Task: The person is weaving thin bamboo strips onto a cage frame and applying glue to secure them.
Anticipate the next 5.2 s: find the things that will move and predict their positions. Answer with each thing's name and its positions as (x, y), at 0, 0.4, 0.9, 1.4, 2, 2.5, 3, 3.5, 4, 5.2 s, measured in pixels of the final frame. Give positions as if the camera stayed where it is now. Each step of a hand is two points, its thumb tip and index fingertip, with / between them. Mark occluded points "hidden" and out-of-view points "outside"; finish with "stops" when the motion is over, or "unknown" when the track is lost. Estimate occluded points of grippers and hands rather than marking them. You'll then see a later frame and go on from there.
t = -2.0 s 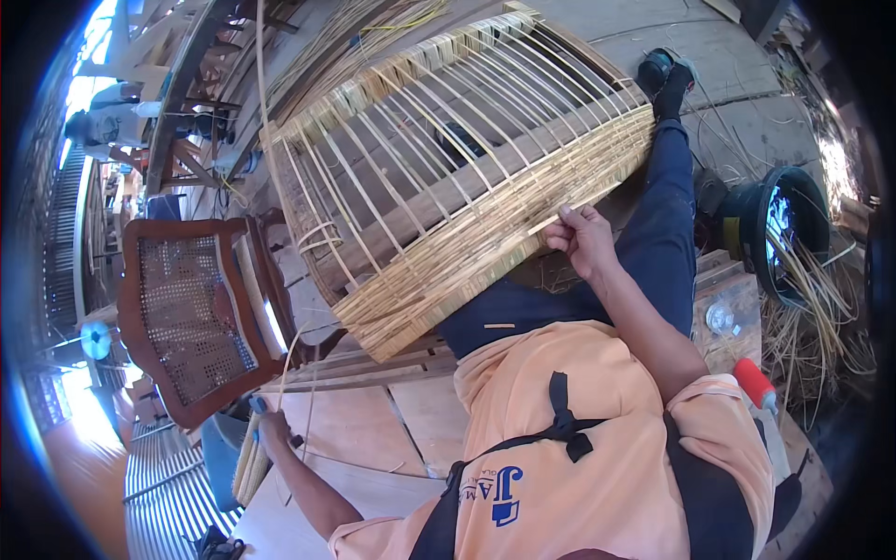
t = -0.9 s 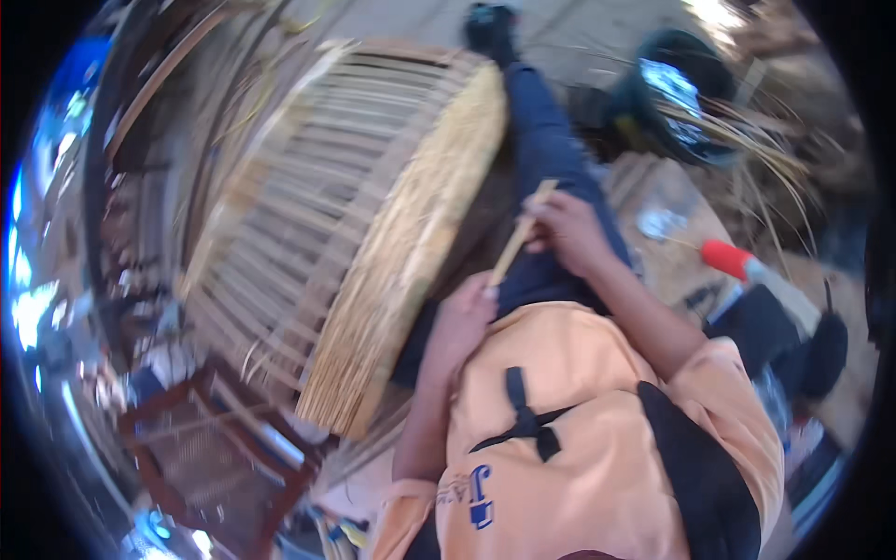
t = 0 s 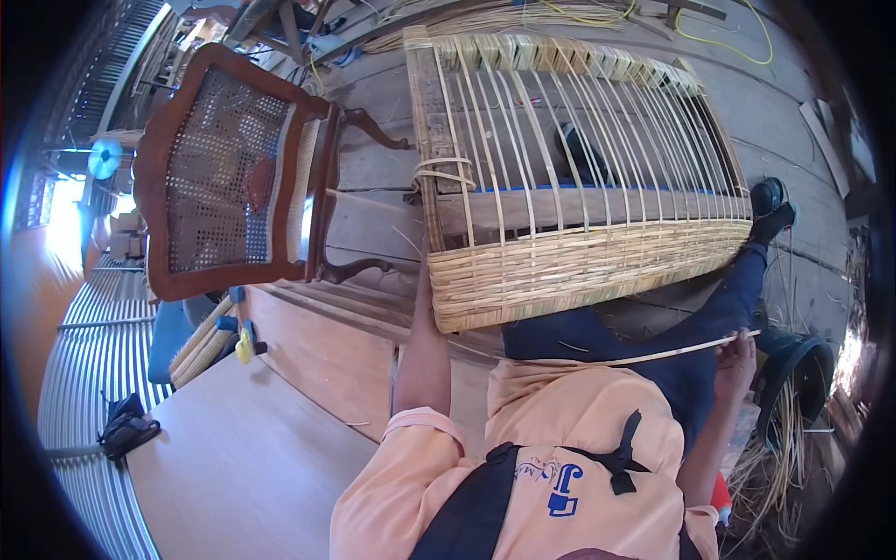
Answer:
long thin bamboo strip: (630, 360) (632, 347) (628, 355) (596, 338) (619, 159) (700, 370) (699, 357) (693, 314) (702, 321) (617, 362)
small dark knife: hidden hidden hidden hidden (697, 489) (673, 489) (724, 452) (687, 358) (666, 352) (724, 378)
left hand: (434, 256)/(436, 242) (434, 260)/(452, 256) (359, 265)/(371, 276) (481, 250)/(462, 252) (570, 202)/(561, 200) (645, 368)/(654, 367) (646, 355)/(650, 352) (637, 341)/(641, 338) (637, 344)/(632, 342) (534, 393)/(533, 390)
right hand: (745, 329)/(742, 327) (698, 286)/(694, 275) (674, 274)/(663, 280) (617, 268)/(607, 272) (740, 475)/(732, 472) (666, 484)/(664, 491) (710, 451)/(711, 444) (682, 361)/(671, 351) (659, 361)/(656, 346) (729, 354)/(722, 355)

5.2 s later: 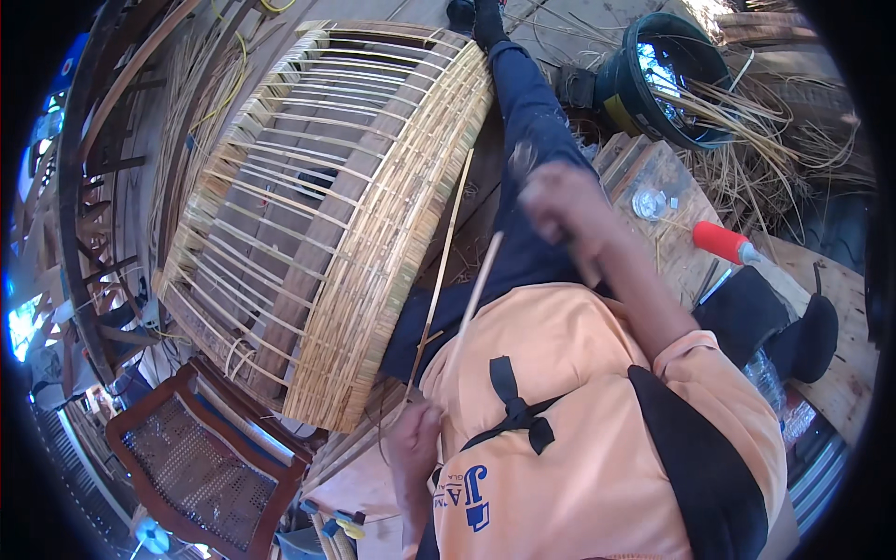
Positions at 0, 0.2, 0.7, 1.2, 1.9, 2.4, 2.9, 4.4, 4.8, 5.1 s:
long thin bamboo strip: (469, 311) (445, 291) (464, 242) (457, 335) (461, 262) (447, 281) (451, 315) (411, 333) (461, 306) (424, 367)
small dark knife: (553, 217) (575, 238) (477, 297) (516, 296) (487, 298) (495, 301) (499, 305) (561, 259) (510, 311) (580, 242)
left hand: (429, 411)/(432, 406) (429, 388)/(432, 381) (452, 313)/(458, 310) (441, 398)/(443, 396) (445, 335)/(447, 326) (438, 350)/(441, 343) (439, 379)/(441, 366) (409, 392)/(411, 384) (449, 358)/(447, 347) (419, 414)/(419, 407)
right hand: (535, 191)/(536, 194) (529, 208)/(520, 197) (457, 315)/(453, 296) (486, 262)/(488, 249) (460, 304)/(455, 288) (468, 302)/(457, 278) (463, 310)/(463, 296) (514, 232)/(505, 218) (471, 305)/(469, 291) (545, 190)/(539, 187)

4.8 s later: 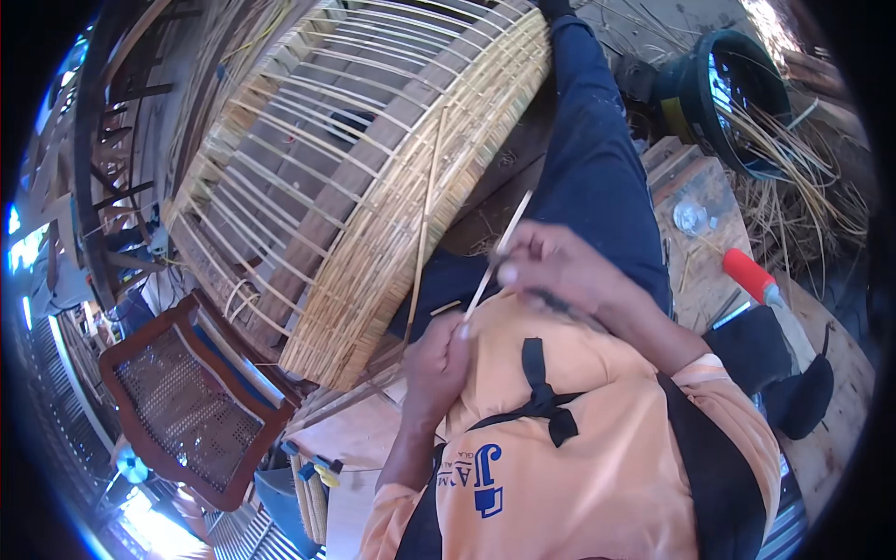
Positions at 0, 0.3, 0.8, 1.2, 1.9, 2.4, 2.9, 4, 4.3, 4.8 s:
long thin bamboo strip: (487, 277) (433, 332) (489, 235) (456, 313) (306, 516) (273, 388) (293, 355) (281, 271) (277, 269) (291, 263)
small dark knife: (539, 294) (629, 240) hidden hidden hidden hidden hidden hidden hidden hidden
left hand: (464, 330)/(464, 317) (420, 381)/(421, 373) (463, 282)/(461, 281) (264, 440)/(254, 436) (176, 458)/(172, 454) (270, 404)/(273, 413) (277, 383)/(282, 396) (295, 292)/(304, 301) (282, 290)/(295, 300) (284, 283)/(296, 297)
right hand: (501, 280)/(500, 264) (600, 176)/(593, 171) (692, 246)/(691, 249) (670, 182)/(665, 169) (400, 428)/(374, 431) (335, 271)/(347, 274) (317, 312)/(321, 308) (293, 207)/(300, 210) (290, 246)/(289, 236) (291, 241)/(297, 242)

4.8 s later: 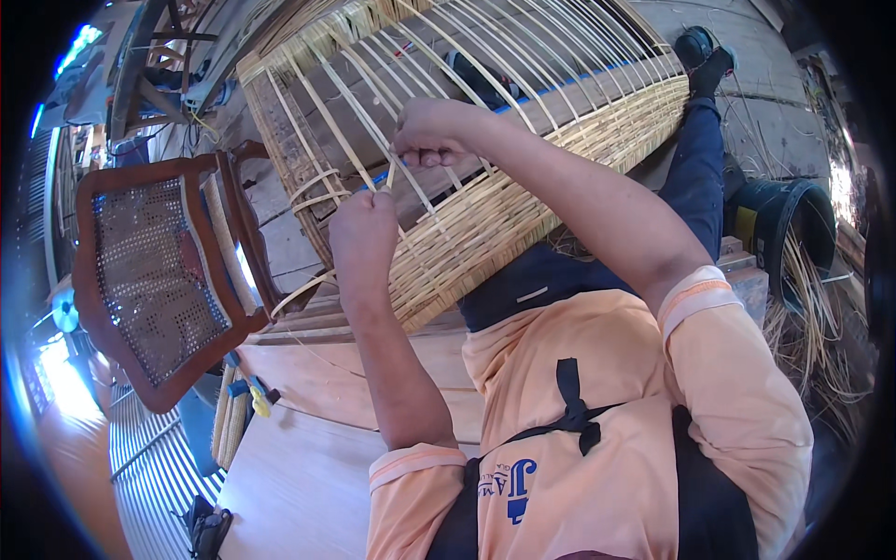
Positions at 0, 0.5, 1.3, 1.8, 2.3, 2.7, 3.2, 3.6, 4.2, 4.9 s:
long thin bamboo strip: (391, 175) (419, 185) (448, 206) (412, 232) (383, 244) (378, 251) (364, 261) (357, 266) (375, 254) (374, 257)
left hand: (380, 193)/(379, 214) (389, 184)/(380, 198) (413, 230)/(412, 218) (501, 169)/(489, 171) (435, 149)/(422, 171) (438, 147)/(421, 164) (451, 140)/(435, 159) (464, 159)/(444, 172) (475, 181)/(456, 189) (467, 189)/(463, 185)
right hand: (399, 152)/(404, 156) (450, 168)/(463, 171) (512, 169)/(528, 175) (533, 149)/(550, 156) (464, 131)/(453, 133) (448, 123)/(464, 130) (468, 124)/(482, 135) (491, 148)/(494, 150) (502, 156)/(508, 162) (499, 170)/(482, 157)

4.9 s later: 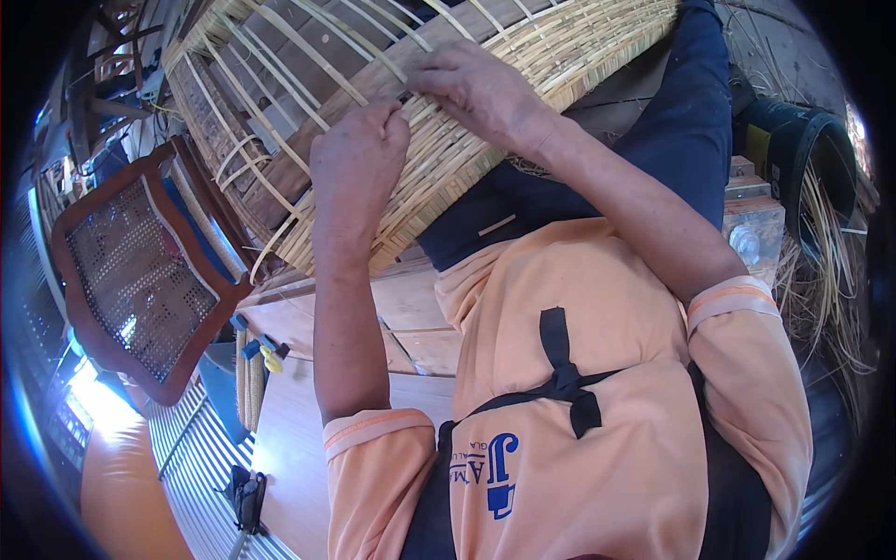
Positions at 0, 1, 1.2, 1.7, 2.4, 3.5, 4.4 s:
long thin bamboo strip: (287, 224) (278, 242) (278, 242) (242, 287) (256, 247) stops
red glue bottle: hidden hidden hidden hidden (759, 324) (759, 324) (753, 304)
small glue applicator stick: hidden hidden hidden hidden (767, 287) (744, 276) (768, 213)
left hand: (396, 118)/(396, 113) (221, 278)/(236, 300) (221, 278)/(235, 301) (298, 219)/(290, 207) (411, 93)/(407, 82) (725, 238)/(748, 237) (744, 204)/(737, 221)
right hand: (437, 88)/(415, 76) (422, 110)/(406, 104) (421, 112)/(402, 107) (542, 71)/(536, 58) (695, 220)/(696, 208) (733, 281)/(731, 269) (742, 314)/(754, 311)

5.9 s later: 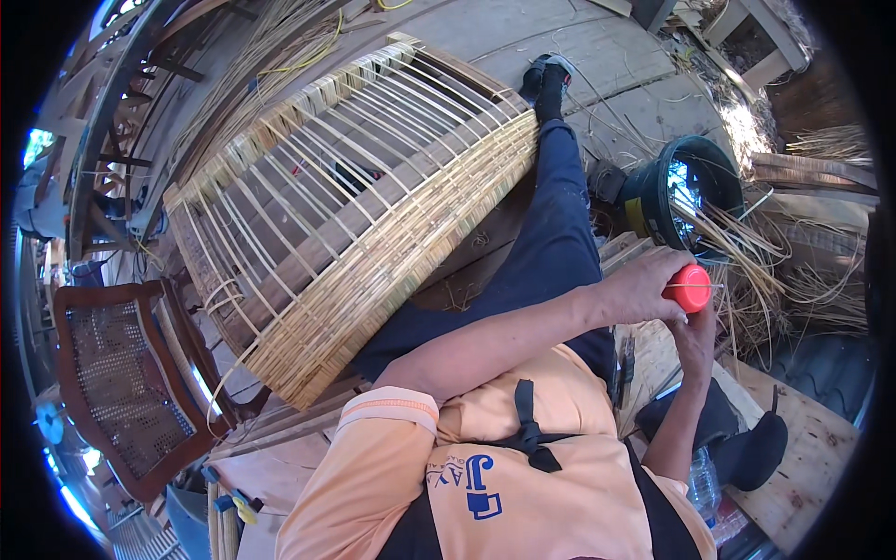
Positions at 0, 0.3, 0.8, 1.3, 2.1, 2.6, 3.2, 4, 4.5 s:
small glue applicator stick: (697, 286) (705, 289) (710, 283) (712, 288) (714, 296) (706, 295) (708, 296) (710, 304) (712, 304)

